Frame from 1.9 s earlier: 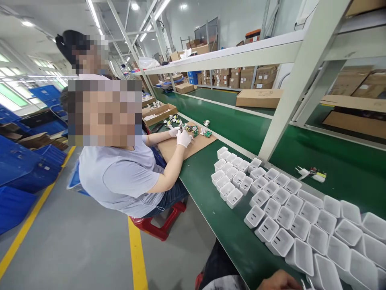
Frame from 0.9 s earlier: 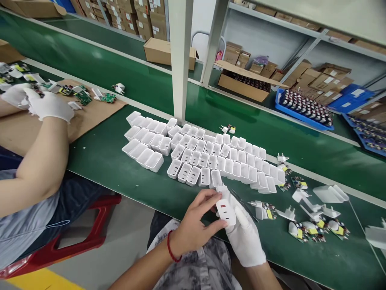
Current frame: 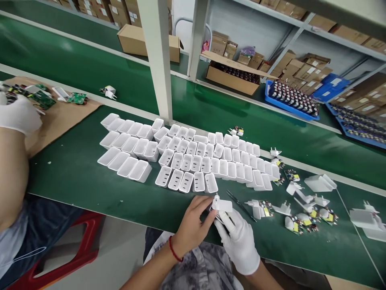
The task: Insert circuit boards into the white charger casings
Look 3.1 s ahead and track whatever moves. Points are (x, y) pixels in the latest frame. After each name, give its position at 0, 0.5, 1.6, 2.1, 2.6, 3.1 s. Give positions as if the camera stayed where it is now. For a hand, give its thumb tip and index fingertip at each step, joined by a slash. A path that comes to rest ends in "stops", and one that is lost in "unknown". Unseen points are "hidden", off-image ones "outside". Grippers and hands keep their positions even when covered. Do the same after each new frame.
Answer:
white charger casing with plug cap: (221, 209) (221, 208) (221, 209) (220, 211) (261, 213) (265, 204)
left hand: (215, 210)/(217, 199) (214, 208)/(218, 201) (208, 218)/(213, 205) (207, 219)/(211, 204) (215, 222)/(222, 212) (219, 220)/(222, 211)
right hand: (221, 218)/(217, 207) (222, 220)/(219, 210) (219, 219)/(218, 210) (219, 222)/(225, 208) (277, 211)/(262, 194) (281, 202)/(267, 189)

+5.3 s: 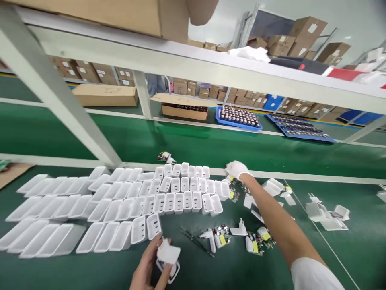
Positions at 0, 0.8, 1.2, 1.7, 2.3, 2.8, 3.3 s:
white charger casing with plug cap: (168, 259) (167, 258) (168, 259) (167, 258) (169, 259) (170, 256) (207, 244)
left hand: (166, 251)/(159, 233) (161, 257)/(164, 237) (161, 257)/(168, 236) (161, 258)/(170, 236) (161, 258)/(168, 236) (162, 254)/(166, 232) (159, 269)/(170, 241)
right hand: (225, 168)/(228, 168) (169, 274)/(176, 249) (161, 261)/(171, 252) (159, 255)/(172, 254) (164, 259)/(170, 254) (166, 277)/(173, 240) (214, 238)/(205, 228)

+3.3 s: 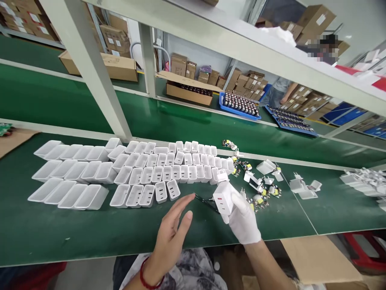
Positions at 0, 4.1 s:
white charger casing with plug cap: (224, 198) (256, 149)
white charger casing: (173, 189) (174, 221)
green circuit board with white plug: (230, 146) (203, 208)
left hand: (191, 212)/(195, 196) (177, 235)/(179, 223)
right hand: (231, 193)/(220, 188) (211, 212)/(210, 193)

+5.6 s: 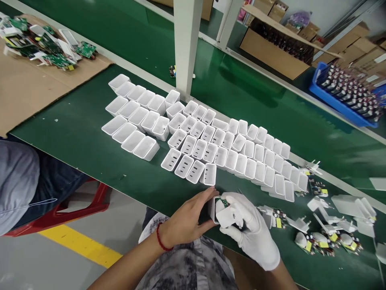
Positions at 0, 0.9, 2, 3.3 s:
white charger casing: (215, 209) (217, 208) (220, 214) (223, 206)
left hand: (214, 221)/(216, 186) (212, 214)/(218, 195) (194, 212)/(198, 202) (221, 218)/(221, 186)
right hand: (224, 222)/(229, 198) (224, 220)/(225, 209) (206, 216)/(214, 196) (233, 208)/(228, 189)

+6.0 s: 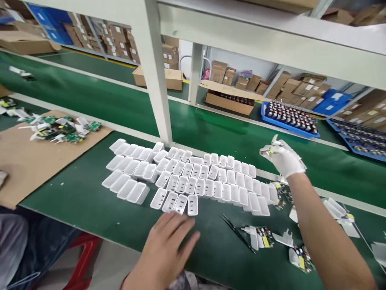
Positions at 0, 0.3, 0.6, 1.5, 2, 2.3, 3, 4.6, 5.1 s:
white charger casing: (192, 205) (192, 211) (200, 236) (199, 234) (199, 236) (199, 236) (202, 232) (216, 238) (208, 235)
green circuit board with white plug: (269, 150) (270, 192) (217, 237) (200, 230) (197, 226) (196, 224) (196, 224) hidden hidden
left hand: (193, 227)/(195, 218) (192, 223)/(194, 225) (199, 251)/(197, 224) (198, 246)/(196, 218) (195, 247)/(196, 219) (194, 245)/(196, 218) (201, 245)/(197, 221) (190, 247)/(189, 224) (192, 245)/(192, 225)
right hand: (270, 145)/(271, 143) (270, 202)/(275, 175) (220, 251)/(236, 207) (207, 244)/(213, 210) (209, 245)/(214, 211) (207, 245)/(212, 212) (207, 258)/(204, 242) (215, 254)/(210, 239) (216, 238)/(215, 221)

